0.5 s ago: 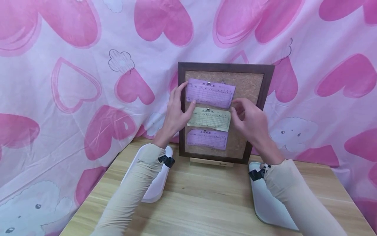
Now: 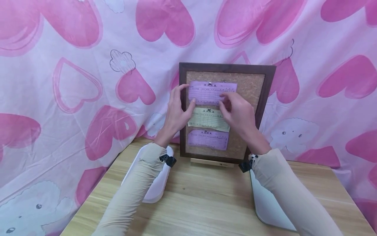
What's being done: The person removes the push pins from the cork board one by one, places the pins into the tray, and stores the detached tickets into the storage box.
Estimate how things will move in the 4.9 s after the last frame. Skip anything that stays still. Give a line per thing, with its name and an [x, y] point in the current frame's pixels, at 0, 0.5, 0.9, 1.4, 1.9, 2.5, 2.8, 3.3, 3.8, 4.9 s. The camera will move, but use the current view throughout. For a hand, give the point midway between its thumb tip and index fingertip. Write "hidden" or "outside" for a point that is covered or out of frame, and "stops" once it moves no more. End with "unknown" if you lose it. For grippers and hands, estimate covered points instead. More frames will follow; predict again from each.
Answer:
small metal push pin: [210, 84] [210, 84] [210, 84] [209, 84] [210, 84] [210, 84] [209, 84] [210, 84] [209, 84] [219, 90]
right hand: [221, 98] [213, 89] [213, 85] [212, 84] [211, 84] [211, 84] [211, 85] [212, 85] [211, 85] [221, 91]

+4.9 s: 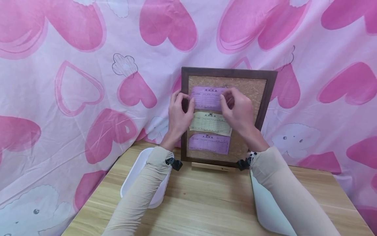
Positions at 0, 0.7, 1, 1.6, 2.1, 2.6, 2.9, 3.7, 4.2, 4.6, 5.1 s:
purple paper ticket: [214, 99] [207, 99] [202, 99] [190, 103] [183, 115] [178, 130] [171, 139] [166, 161] [163, 170] [162, 170] [167, 172]
small metal push pin: [221, 94] [242, 103] [249, 110] [264, 131] [270, 150] [269, 162] [268, 166] [266, 176] [266, 181] stops
left hand: [192, 99] [183, 100] [179, 103] [167, 114] [158, 127] [153, 130] [153, 132] [160, 151] [159, 157] stops
right hand: [223, 95] [246, 105] [252, 112] [266, 134] [272, 154] [273, 164] [270, 167] [269, 180] [269, 184] stops

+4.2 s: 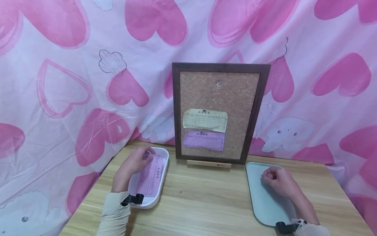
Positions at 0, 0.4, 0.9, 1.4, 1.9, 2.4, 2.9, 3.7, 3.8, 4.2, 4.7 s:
left hand: [153, 157] [153, 156] [154, 154] [157, 152] [166, 146] [177, 133] [183, 118] [186, 116] stops
right hand: [265, 179] [265, 180] [263, 181] [265, 176] [259, 165] [237, 151] [216, 130] [206, 112] stops

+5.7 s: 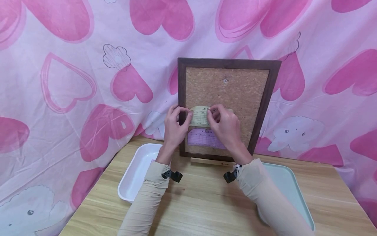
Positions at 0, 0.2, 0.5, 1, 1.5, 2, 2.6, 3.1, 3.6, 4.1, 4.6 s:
pale yellow paper ticket: [206, 117] [205, 117] [207, 117] [208, 118] [204, 121] [198, 123] [187, 132] [179, 144] [168, 152] [155, 166] [149, 175]
small metal push pin: [209, 109] [208, 111] [212, 112] [221, 116] [233, 122] [253, 131] [272, 153] [270, 165] [269, 173] [267, 179] [266, 179]
left hand: [191, 112] [191, 112] [190, 113] [188, 114] [182, 115] [176, 119] [165, 127] [159, 134] [156, 135] [149, 141] [152, 152]
right hand: [210, 112] [210, 113] [213, 115] [223, 118] [235, 124] [256, 134] [274, 156] [273, 169] [272, 178] [270, 183] [269, 183]

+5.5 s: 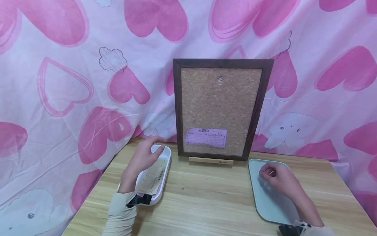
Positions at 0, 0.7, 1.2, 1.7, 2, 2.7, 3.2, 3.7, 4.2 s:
left hand: [164, 144] [183, 135] [188, 133] stops
right hand: [262, 176] [241, 156] [226, 148] [215, 143] [210, 136] [205, 131] stops

